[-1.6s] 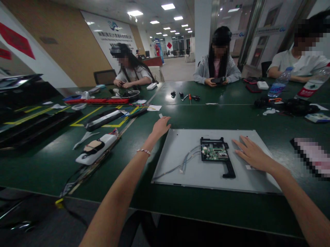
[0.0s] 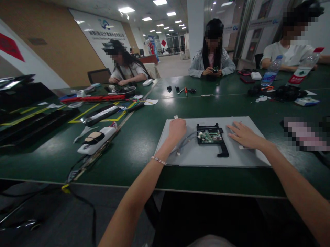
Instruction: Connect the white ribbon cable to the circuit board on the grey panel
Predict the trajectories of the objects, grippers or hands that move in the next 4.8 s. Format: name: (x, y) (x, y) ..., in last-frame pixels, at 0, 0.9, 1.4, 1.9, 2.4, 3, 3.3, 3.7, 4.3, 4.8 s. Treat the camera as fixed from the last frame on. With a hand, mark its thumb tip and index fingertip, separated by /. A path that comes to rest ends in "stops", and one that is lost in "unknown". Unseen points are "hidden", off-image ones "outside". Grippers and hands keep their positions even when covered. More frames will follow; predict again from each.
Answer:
long white ribbon strip: (176, 117) (177, 120) (177, 120) (177, 120) (179, 119) (181, 118) (192, 113) (218, 134) (223, 144) (223, 145)
left hand: (183, 125)/(185, 126) (201, 126)/(203, 126) (205, 133)/(203, 119) (208, 141)/(203, 123) (185, 122)/(185, 118) (178, 122)/(181, 124) (185, 118)/(189, 117) (211, 134)/(216, 134) (217, 147)/(223, 150) (216, 149)/(224, 148)
right hand: (230, 135)/(226, 127) (210, 127)/(208, 125) (218, 119)/(214, 119) (213, 125)/(210, 127) (212, 126)/(208, 127) (212, 125)/(207, 126) (214, 125)/(209, 123) (228, 137)/(222, 134) (233, 144)/(228, 146) (235, 145)/(227, 149)

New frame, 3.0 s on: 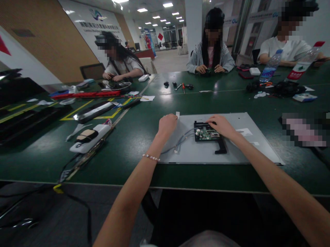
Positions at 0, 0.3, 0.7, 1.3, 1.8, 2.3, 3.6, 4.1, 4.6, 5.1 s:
grey metal panel: (211, 139) (211, 139) (211, 139) (211, 139) (211, 139) (211, 139) (206, 139) (177, 132) (159, 127) (158, 126)
long white ribbon strip: (177, 115) (189, 110) (216, 131) (221, 141) (221, 142) (226, 143) hidden (186, 135) stops
left hand: (175, 119)/(177, 121) (182, 115)/(186, 114) (208, 131)/(214, 131) (215, 145)/(221, 147) (214, 147)/(221, 145) (218, 146)/(225, 143) (224, 157)/(232, 154) (226, 159)/(232, 158) (221, 155)/(224, 152) (178, 134)/(177, 116)
right hand: (210, 122)/(205, 123) (212, 122)/(207, 120) (225, 134)/(219, 132) (230, 141)/(226, 144) (233, 142)/(224, 146) (229, 143)/(228, 145) (242, 147)/(236, 133) (209, 139)/(206, 130) (182, 131)/(185, 123) (182, 132)/(183, 123)

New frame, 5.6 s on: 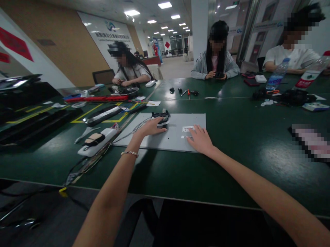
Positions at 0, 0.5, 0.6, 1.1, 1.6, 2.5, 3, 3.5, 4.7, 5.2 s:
long white ribbon strip: (164, 123) (164, 125) (164, 125) (156, 104) (149, 104) hidden hidden hidden hidden (160, 111)
left hand: (166, 129)/(165, 118) (162, 128)/(161, 124) (161, 128)/(160, 127) (154, 110)/(155, 111) (158, 110)/(158, 110) (165, 111)/(162, 110) (163, 110)/(163, 110) (166, 111)/(164, 110) (161, 109)/(161, 106) (138, 124)/(133, 123)

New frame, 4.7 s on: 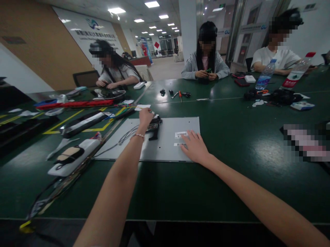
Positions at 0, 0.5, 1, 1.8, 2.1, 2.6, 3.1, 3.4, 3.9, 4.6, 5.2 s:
grey metal panel: (153, 139) (160, 141) (170, 146) (194, 148) (199, 149) (208, 150) stops
circuit board in black bracket: (153, 126) (153, 126) (153, 126) (153, 126) (153, 126) (153, 126) (153, 126) (190, 128) (191, 128) (196, 136) (203, 144)
left hand: (152, 114)/(151, 111) (125, 132)/(121, 131) (125, 132)/(126, 132) (153, 133)/(150, 136) (159, 135)/(157, 137) (173, 138)/(162, 137) (169, 136)/(160, 137) (182, 144)/(178, 127) (184, 145)/(180, 123) (186, 148)/(186, 125) (190, 152)/(192, 129)
right hand: (181, 145)/(182, 136) (185, 147)/(186, 136) (205, 148)/(200, 140) (226, 137)/(224, 127) (230, 137)/(228, 129) (232, 137)/(231, 129) (232, 138)/(231, 130) (232, 137)/(231, 129) (233, 137)/(231, 129) (235, 136)/(233, 129) (222, 145)/(218, 133)

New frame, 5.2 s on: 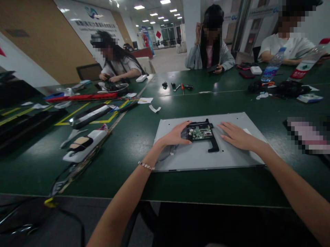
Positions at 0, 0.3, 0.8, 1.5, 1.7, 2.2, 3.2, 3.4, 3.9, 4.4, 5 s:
circuit board in black bracket: (200, 132) (201, 134) (206, 137) (207, 139) (208, 139) (208, 139) (208, 138) (208, 139) (209, 140) stops
long white ribbon strip: (153, 109) (153, 109) (153, 109) (153, 109) (153, 109) (153, 109) hidden hidden (157, 121) (155, 122) (151, 124)
short white tape piece: (158, 109) (158, 109) (158, 109) (158, 109) (158, 109) (158, 109) (161, 114) (162, 115) (156, 115) (162, 119) (215, 126)
left hand: (190, 143)/(192, 121) (191, 145)/(194, 122) (196, 149)/(199, 125) (197, 151)/(200, 126) (196, 151)/(200, 125) (197, 151)/(201, 126) (161, 114)/(161, 113) (160, 116)/(163, 115) (156, 121)/(156, 114) (161, 120)/(164, 118) (209, 128)/(215, 121)
right hand: (222, 137)/(218, 125) (222, 133)/(218, 121) (214, 143)/(212, 120) (217, 146)/(212, 122) (218, 146)/(213, 122) (220, 146)/(215, 121) (219, 140)/(213, 123) (219, 140)/(213, 123) (219, 140)/(212, 125) (219, 140)/(213, 123) (217, 133)/(211, 125)

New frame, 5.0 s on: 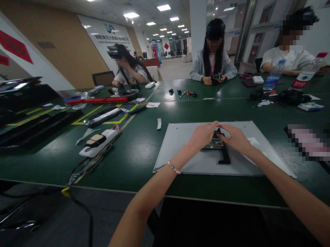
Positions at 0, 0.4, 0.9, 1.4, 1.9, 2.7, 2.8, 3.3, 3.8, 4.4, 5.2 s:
long white ribbon strip: (159, 124) (159, 124) (159, 124) (159, 124) (159, 124) (159, 124) (159, 124) (160, 119) (161, 121) (162, 121) (183, 123)
short white tape piece: (217, 128) (215, 129) (213, 131) (212, 133) (210, 130) stops
left hand: (211, 130)/(217, 124) (214, 134)/(217, 129) (213, 135)/(216, 128) (210, 134)/(212, 135) (204, 133)/(207, 130) (204, 133)/(207, 131) (204, 133)/(207, 131) (162, 122)/(163, 119) (161, 126)/(163, 120) (160, 125)/(163, 121) (184, 123)/(186, 124)
right hand: (219, 135)/(214, 127) (219, 135)/(214, 133) (219, 134)/(214, 131) (217, 135)/(213, 135) (217, 132)/(213, 132) (218, 131)/(213, 132) (217, 131)/(213, 132) (218, 132)/(214, 129) (216, 133)/(212, 131) (219, 130)/(216, 126) (216, 135)/(210, 129)

